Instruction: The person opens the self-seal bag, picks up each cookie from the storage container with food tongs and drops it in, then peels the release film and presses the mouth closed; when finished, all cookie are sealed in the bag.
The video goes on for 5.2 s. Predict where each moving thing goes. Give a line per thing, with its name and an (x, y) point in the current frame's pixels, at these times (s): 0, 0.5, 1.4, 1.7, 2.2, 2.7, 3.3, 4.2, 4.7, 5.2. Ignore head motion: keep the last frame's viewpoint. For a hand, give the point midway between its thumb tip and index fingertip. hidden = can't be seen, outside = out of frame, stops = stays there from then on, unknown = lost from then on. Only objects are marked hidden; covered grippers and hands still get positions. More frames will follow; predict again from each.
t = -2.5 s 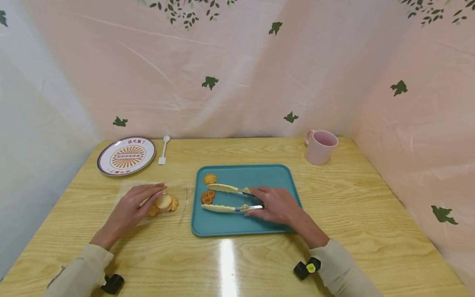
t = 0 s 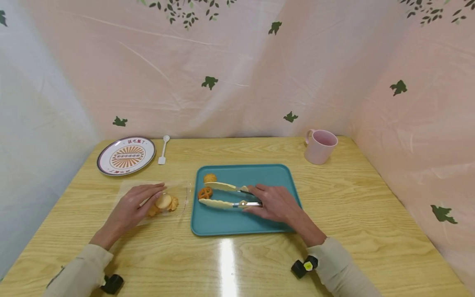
yellow-tipped metal food tongs: (236, 197) (228, 197) (211, 198) (207, 198) (203, 199) (200, 198) (199, 198) (202, 198) (215, 194) (230, 185)
brown pretzel-shaped cookie: (206, 193) (196, 194) (180, 196) (176, 197) (171, 198) (168, 198) stops
right hand: (246, 201) (239, 201) (224, 202) (220, 202) (216, 203) (213, 203) (212, 203) (214, 203) (225, 198) (240, 189)

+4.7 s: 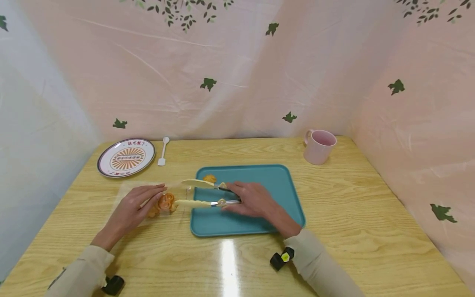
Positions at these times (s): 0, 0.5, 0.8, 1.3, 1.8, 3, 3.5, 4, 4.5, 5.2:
yellow-tipped metal food tongs: (214, 195) (229, 186) (234, 185) (237, 185) (237, 185) (236, 185) (237, 186) (237, 187) (236, 189) (228, 195)
golden swirl cookie: (210, 179) (210, 179) (210, 179) (210, 179) (210, 179) (210, 179) (209, 182) (209, 183) (206, 186) (197, 192)
right hand: (225, 199) (239, 190) (243, 188) (245, 188) (245, 189) (244, 189) (246, 191) (248, 191) (246, 194) (239, 199)

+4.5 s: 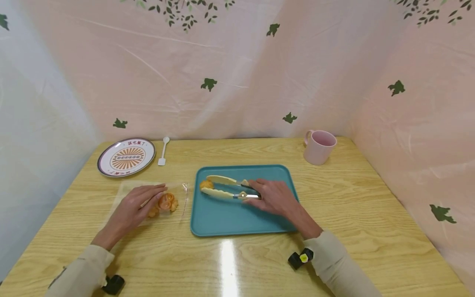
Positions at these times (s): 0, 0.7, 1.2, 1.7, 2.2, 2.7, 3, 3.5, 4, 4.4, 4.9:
yellow-tipped metal food tongs: (236, 189) (228, 195) (218, 198) (212, 200) (208, 199) (204, 198) (203, 198) (201, 198) stops
golden swirl cookie: (206, 186) (197, 192) (187, 197) (180, 199) (176, 198) (172, 197) (170, 197) stops
right hand: (247, 194) (240, 199) (231, 202) (225, 204) (220, 203) (216, 202) (215, 202) (213, 203) stops

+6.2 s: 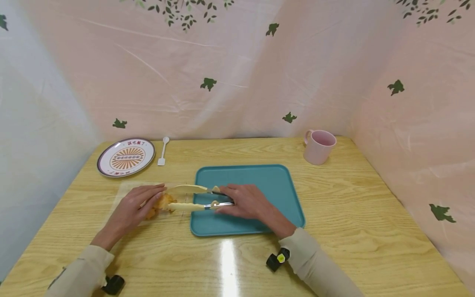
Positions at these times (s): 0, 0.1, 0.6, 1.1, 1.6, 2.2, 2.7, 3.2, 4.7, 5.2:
yellow-tipped metal food tongs: (207, 198) (208, 198) (224, 192) (248, 184) (286, 183) (322, 192) (338, 199) (339, 205) (342, 208) (342, 208)
right hand: (218, 202) (219, 202) (232, 196) (256, 187) (293, 189) (326, 199) (339, 213) (341, 213) (293, 198) (207, 221)

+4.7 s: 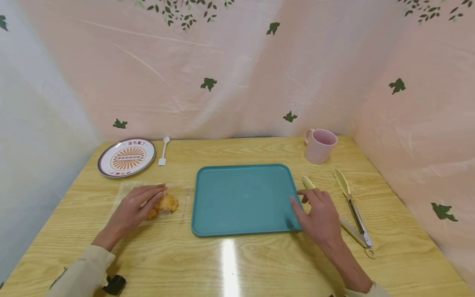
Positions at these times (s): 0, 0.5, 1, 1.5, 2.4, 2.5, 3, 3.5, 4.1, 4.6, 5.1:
left hand: (164, 194) (164, 194) (164, 194) (165, 194) (164, 192) (165, 190) (179, 179) (184, 183) (168, 178) (144, 175) (137, 168)
right hand: (294, 198) (208, 221) (176, 217) (171, 219) (169, 219) (170, 218) (171, 218) (172, 217) (175, 210) (182, 203) (191, 194)

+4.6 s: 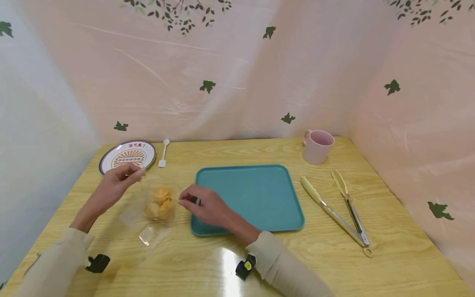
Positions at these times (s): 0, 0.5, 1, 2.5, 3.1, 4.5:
clear self-seal cookie bag: (156, 206) (162, 198) (183, 189) (224, 181) (225, 179) (232, 177)
left hand: (144, 175) (137, 168) (160, 160) (186, 155) (188, 153) (199, 158)
right hand: (181, 203) (190, 193) (218, 181) (257, 166) (260, 160) (266, 156)

